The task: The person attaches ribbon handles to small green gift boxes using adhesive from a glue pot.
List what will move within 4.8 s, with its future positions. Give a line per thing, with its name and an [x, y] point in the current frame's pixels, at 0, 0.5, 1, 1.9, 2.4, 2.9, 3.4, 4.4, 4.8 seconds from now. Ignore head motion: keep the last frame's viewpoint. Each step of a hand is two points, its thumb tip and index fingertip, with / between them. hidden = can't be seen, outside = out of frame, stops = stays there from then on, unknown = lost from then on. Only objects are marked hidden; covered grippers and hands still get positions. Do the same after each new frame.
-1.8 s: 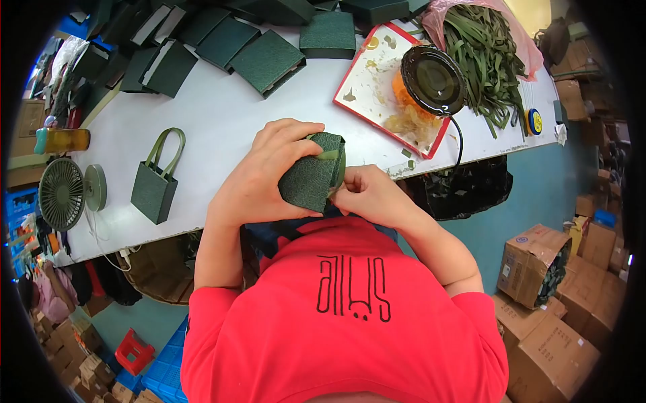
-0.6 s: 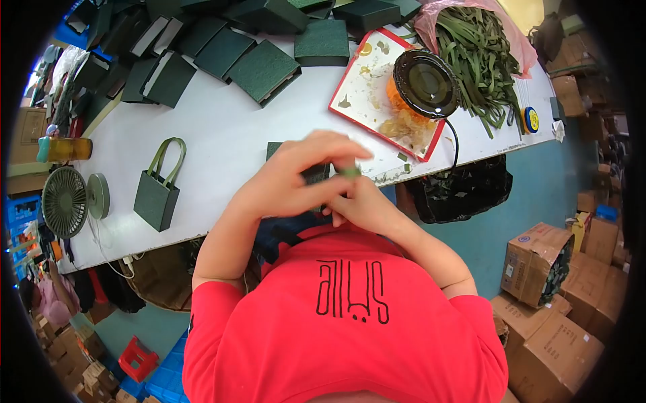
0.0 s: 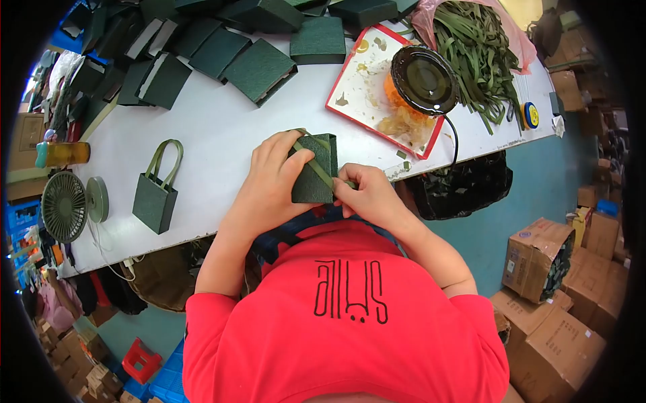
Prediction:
small green gift box: [313, 168] [306, 172] [307, 167] [308, 164] [310, 167] [313, 169] [312, 169] [306, 167] [284, 164]
green ribbon strip: [346, 184] [348, 192] [341, 184] [336, 184] [337, 189] [339, 192] [338, 192] [377, 177] [394, 163]
left hand: [315, 201]/[312, 151] [303, 203]/[305, 151] [305, 195]/[305, 147] [308, 194]/[309, 147] [309, 195]/[309, 150] [311, 196]/[312, 153] [311, 196]/[311, 153] [309, 194]/[299, 145] [286, 193]/[272, 148]
right hand: [330, 182]/[335, 196] [356, 151]/[345, 160] [347, 164]/[337, 175] [338, 178]/[338, 182] [341, 183]/[337, 186] [341, 184]/[339, 189] [340, 185]/[337, 188] [403, 165]/[385, 152] [457, 151]/[449, 141]

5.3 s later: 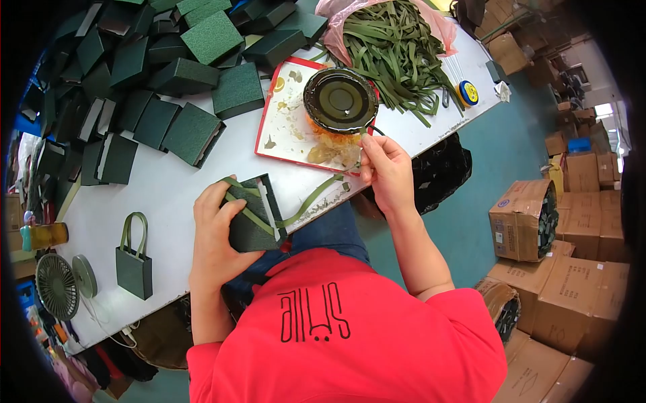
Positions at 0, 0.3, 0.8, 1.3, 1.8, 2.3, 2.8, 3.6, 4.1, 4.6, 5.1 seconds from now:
small green gift box: [254, 214] [261, 215] [256, 216] [268, 233] [269, 236] [257, 228] [266, 230] [128, 272] [125, 278] stops
small green gift box: [193, 134] [193, 134] [193, 134] [193, 134] [193, 134] [193, 134] [193, 134] [193, 134] [193, 134] [186, 140] [206, 211]
green ribbon strip: [325, 185] [322, 187] [329, 203] [316, 252] [309, 241] [307, 219] [312, 232] [130, 223] stops
left hand: [263, 239]/[242, 201] [271, 241]/[249, 202] [265, 243]/[246, 202] [272, 260]/[259, 215] [270, 258]/[268, 226] [260, 254]/[251, 215] [265, 254]/[260, 218] [137, 272]/[108, 263] [192, 208]/[185, 207] [221, 162]/[201, 130] [316, 238]/[317, 225]
right hand: [367, 138]/[360, 144] [361, 132]/[358, 143] [360, 149]/[358, 158] [292, 210]/[299, 216] [290, 216]/[301, 223] [332, 167]/[325, 159] [285, 204]/[286, 205] [383, 143]/[372, 133] [371, 161]/[371, 157] [360, 170]/[364, 172] [325, 220]/[340, 206]

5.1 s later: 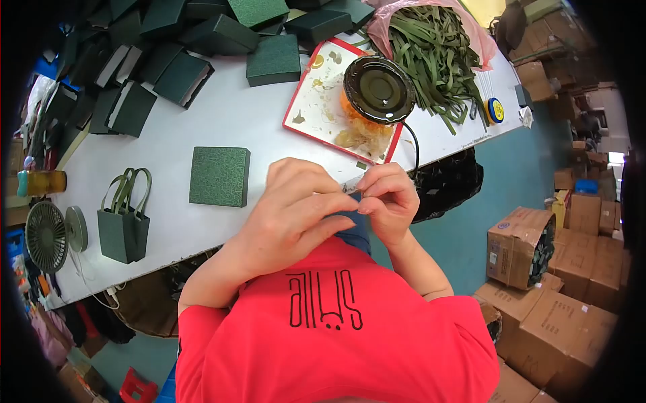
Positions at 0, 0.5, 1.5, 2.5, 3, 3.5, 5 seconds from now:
small green gift box: [219, 176] [219, 176] [219, 176] [248, 187] [240, 176] [218, 165] [267, 199]
green ribbon strip: hidden hidden hidden [471, 164] [398, 153] [403, 134] [305, 215]
left hand: [340, 221]/[346, 208] [346, 225]/[339, 217] [300, 219]/[292, 218] [245, 219]/[255, 166] [249, 204]/[227, 144] [195, 199]/[223, 178] [272, 232]/[273, 158]
right hand: [349, 205]/[368, 193] [342, 213]/[365, 201] [437, 83]/[437, 71] [467, 163]/[462, 160] [400, 154]/[392, 157] [404, 132]/[395, 136] [305, 213]/[310, 220]

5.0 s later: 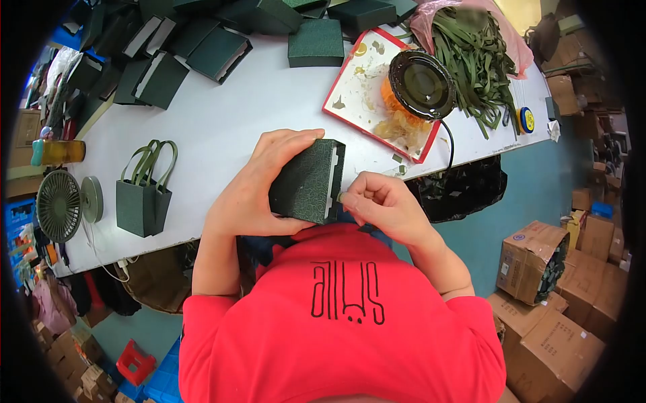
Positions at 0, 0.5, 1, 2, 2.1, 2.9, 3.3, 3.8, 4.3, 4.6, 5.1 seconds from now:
small green gift box: [307, 181] [310, 185] [316, 186] [289, 171] [289, 170] [325, 176] [321, 177] [326, 192] [328, 198] [326, 195] [333, 195]
green ribbon strip: [343, 201] [336, 210] [342, 206] [380, 171] [380, 169] [387, 168] [399, 191] [374, 228] [365, 225] [369, 218] [358, 218]
left hand: [306, 216]/[318, 139] [308, 219]/[323, 140] [313, 215]/[329, 154] [292, 205]/[281, 135] [289, 205]/[281, 136] [316, 210]/[327, 142] [315, 218]/[324, 143] [319, 229]/[337, 151] [317, 232]/[343, 162] stops
right hand: [344, 200]/[347, 207] [333, 209]/[349, 218] [335, 206]/[343, 215] [441, 156]/[429, 144] [445, 152]/[433, 143] [439, 119]/[432, 129] [437, 139]/[429, 146] [357, 175]/[360, 186] [350, 182]/[364, 196] [362, 170]/[357, 189] [356, 173]/[348, 181]

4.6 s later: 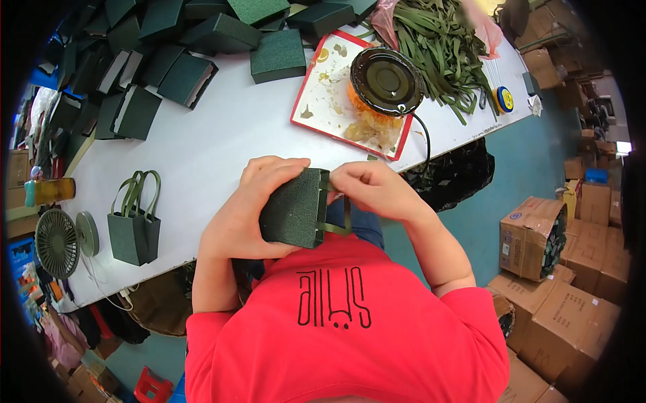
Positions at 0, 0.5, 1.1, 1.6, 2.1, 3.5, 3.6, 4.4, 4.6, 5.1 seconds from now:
small green gift box: [296, 208] [301, 207] [235, 168] [210, 170] [225, 179] [247, 182] [255, 186] [285, 204] [282, 195] [277, 187]
green ribbon strip: [346, 224] [336, 224] [201, 117] [173, 138] [208, 153] [234, 171] [247, 176] [278, 181] [274, 177] [264, 165]
green ribbon strip: hidden hidden hidden [447, 98] [404, 142] [372, 158] [352, 171] [306, 220] [304, 214] [316, 200]
left hand: [298, 239]/[304, 170] [296, 241]/[307, 174] [210, 171]/[204, 157] [227, 195]/[213, 191] [248, 209]/[238, 163] [269, 218]/[245, 145] [278, 224]/[256, 145] [294, 239]/[297, 162] [293, 230]/[290, 154] [300, 225]/[280, 141]
right hand: [332, 177]/[331, 196] [328, 180]/[322, 189] [448, 95]/[448, 94] [448, 105]/[452, 111] [412, 141]/[408, 132] [375, 155]/[376, 161] [354, 176]/[358, 181] [299, 220]/[314, 230] [301, 210]/[310, 220] [313, 215]/[291, 218]

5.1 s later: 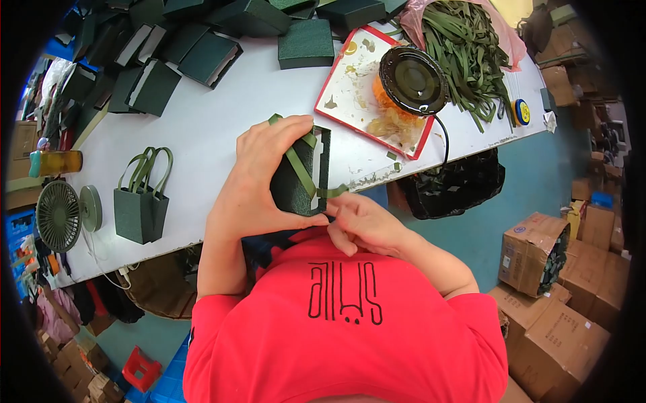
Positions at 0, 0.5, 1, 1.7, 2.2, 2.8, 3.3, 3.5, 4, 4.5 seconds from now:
small green gift box: [301, 173] [265, 173] [298, 172] [307, 174] [312, 187] [317, 198] [306, 190] [306, 188] [311, 192] [299, 182]
green ribbon strip: [289, 149] [252, 159] [286, 155] [298, 156] [304, 158] [313, 171] [298, 163] [298, 163] [307, 168] [288, 159]
green ribbon strip: [336, 190] [355, 174] [372, 167] [375, 172] [365, 226] [345, 219] [355, 193] [356, 188] [343, 210] [350, 187]
left hand: [318, 214]/[310, 126] [288, 213]/[264, 133] [309, 217]/[304, 133] [322, 219]/[317, 133] [325, 235]/[329, 136] [321, 238]/[341, 157] [316, 232]/[322, 143] [316, 228]/[320, 142] [318, 233]/[329, 148] [313, 222]/[309, 136]
right hand: [332, 205]/[308, 206] [423, 152]/[409, 142] [436, 128]/[427, 131] [428, 123]/[427, 134] [346, 172]/[350, 183] [337, 179]/[349, 190] [357, 160]/[348, 155] [369, 146]/[362, 144] [331, 169]/[340, 178] [382, 142]/[375, 138]

